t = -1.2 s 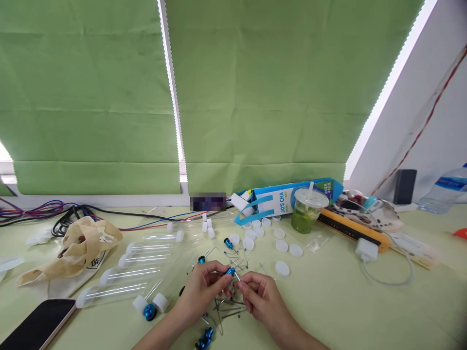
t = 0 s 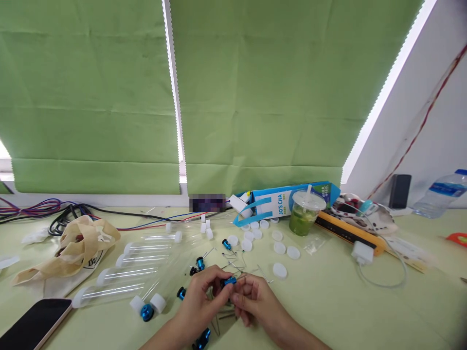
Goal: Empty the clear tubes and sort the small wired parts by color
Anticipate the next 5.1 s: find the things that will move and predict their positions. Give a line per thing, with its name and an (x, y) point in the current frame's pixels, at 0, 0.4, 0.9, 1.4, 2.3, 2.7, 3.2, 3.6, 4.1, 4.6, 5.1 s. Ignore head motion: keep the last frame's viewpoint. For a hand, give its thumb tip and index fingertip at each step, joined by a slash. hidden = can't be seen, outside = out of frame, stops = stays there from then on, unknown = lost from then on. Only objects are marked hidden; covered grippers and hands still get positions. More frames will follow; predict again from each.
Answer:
blue metal part with wire lead: (230, 281) (229, 284) (229, 284) (228, 285) (220, 282) (220, 268) (220, 268) (220, 268) hidden hidden hidden
blue and black metal part with wire lead: (227, 244) (227, 244) (227, 244) (227, 244) (227, 244) (227, 244) (229, 246) (228, 247) (231, 266) stops
left hand: (231, 284)/(233, 282) (231, 285)/(232, 284) (232, 288)/(233, 284) (232, 289)/(237, 283) (225, 281)/(234, 277) (210, 266)/(217, 269) (219, 250)/(231, 245) (227, 250)/(229, 250) (229, 267)/(233, 275) (231, 271)/(233, 278) (231, 269)/(232, 279)
right hand: (233, 293)/(234, 297) (232, 307)/(240, 302) (233, 301)/(232, 301) (231, 306)/(241, 300) (233, 285)/(234, 289) (234, 284)/(229, 274) (233, 287)/(235, 294) (238, 281)/(237, 286) stops

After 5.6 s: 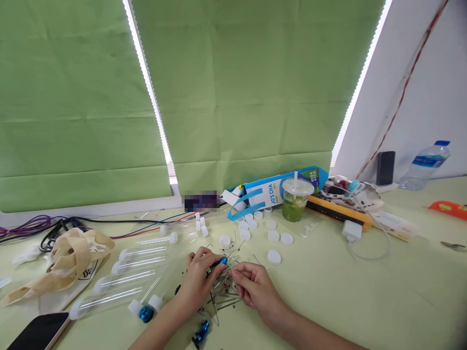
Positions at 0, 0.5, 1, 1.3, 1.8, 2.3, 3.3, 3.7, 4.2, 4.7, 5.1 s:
blue and black metal part with wire lead: (223, 262) (225, 262) (226, 270) (223, 268) (225, 272) (227, 273) (214, 268) (215, 263) (209, 270) stops
cluster of blue and black wired parts: (201, 333) (201, 333) (201, 333) (201, 333) (201, 333) (201, 333) (201, 333) (201, 333) (201, 333) (201, 331) (186, 313)
left hand: (224, 264)/(227, 265) (226, 265)/(230, 269) (224, 274)/(234, 264) (223, 272)/(232, 263) (224, 273)/(234, 264) (226, 276)/(234, 267) (212, 275)/(237, 261) (215, 264)/(225, 259) (210, 261)/(219, 254) (206, 334)/(214, 314) (190, 318)/(196, 309)
right hand: (231, 270)/(232, 278) (234, 274)/(235, 285) (226, 285)/(241, 284) (228, 280)/(229, 280) (227, 283)/(237, 279) (227, 288)/(241, 282) (228, 276)/(230, 277) (229, 271)/(225, 271) (231, 262)/(230, 269) (231, 275)/(230, 281) (236, 270)/(229, 267)

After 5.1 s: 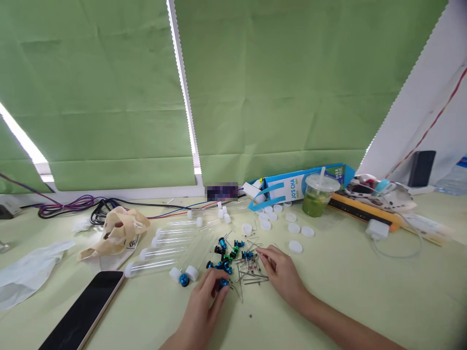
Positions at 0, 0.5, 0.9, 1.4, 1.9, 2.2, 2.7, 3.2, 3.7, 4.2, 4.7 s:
cluster of blue and black wired parts: (223, 283) (208, 271) (215, 276) (224, 291) (237, 301) (234, 298) (237, 291) (235, 293) (238, 298) (249, 286) (244, 276)
bunch of thin metal rods: (252, 276) (252, 276) (253, 255) (259, 256) stops
left hand: (227, 287)/(230, 281) (208, 268)/(211, 264) (216, 273)/(219, 273) (227, 284)/(227, 285) (237, 299)/(240, 294) (236, 300)/(242, 289) (240, 299)/(235, 288) (237, 298)/(232, 290) (238, 290)/(233, 291) (247, 280)/(242, 284) (244, 274)/(242, 277)
right hand: (262, 254)/(255, 252) (244, 316)/(241, 315) (257, 266)/(250, 269) (240, 323)/(228, 313) (238, 323)/(237, 307) (245, 301)/(240, 300) (242, 298)/(238, 286) (238, 294)/(238, 286) (242, 303)/(241, 287) (249, 278)/(248, 274) (248, 280)/(245, 270)

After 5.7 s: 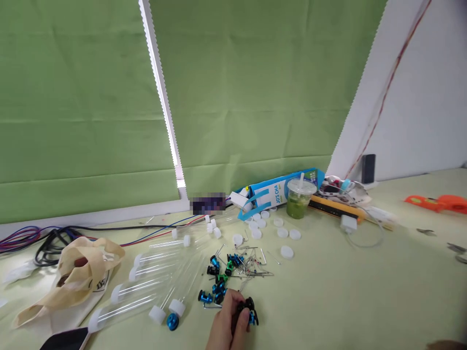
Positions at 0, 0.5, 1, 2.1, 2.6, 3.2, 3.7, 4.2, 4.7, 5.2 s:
cluster of blue and black wired parts: (248, 311) (251, 316) (249, 315) (247, 311) (250, 314) (252, 313) (252, 320) stops
left hand: (247, 306)/(245, 308) (251, 312)/(249, 312) (249, 312)/(248, 309) (250, 313)/(245, 315) (253, 312)/(251, 311) (253, 311)/(250, 309) (254, 316)/(246, 312) (250, 307)/(252, 314) (254, 318)/(244, 305) (256, 317)/(254, 311)

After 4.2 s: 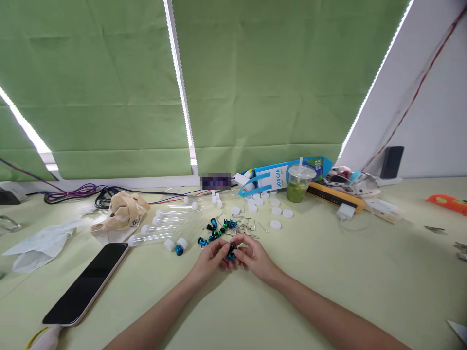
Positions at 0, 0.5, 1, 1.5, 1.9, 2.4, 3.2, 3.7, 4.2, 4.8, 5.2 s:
left hand: (230, 244)/(232, 251) (232, 250)/(228, 246) (233, 250)/(235, 251) (232, 249)/(236, 252) (233, 250)/(232, 251) (235, 253)/(232, 254) stops

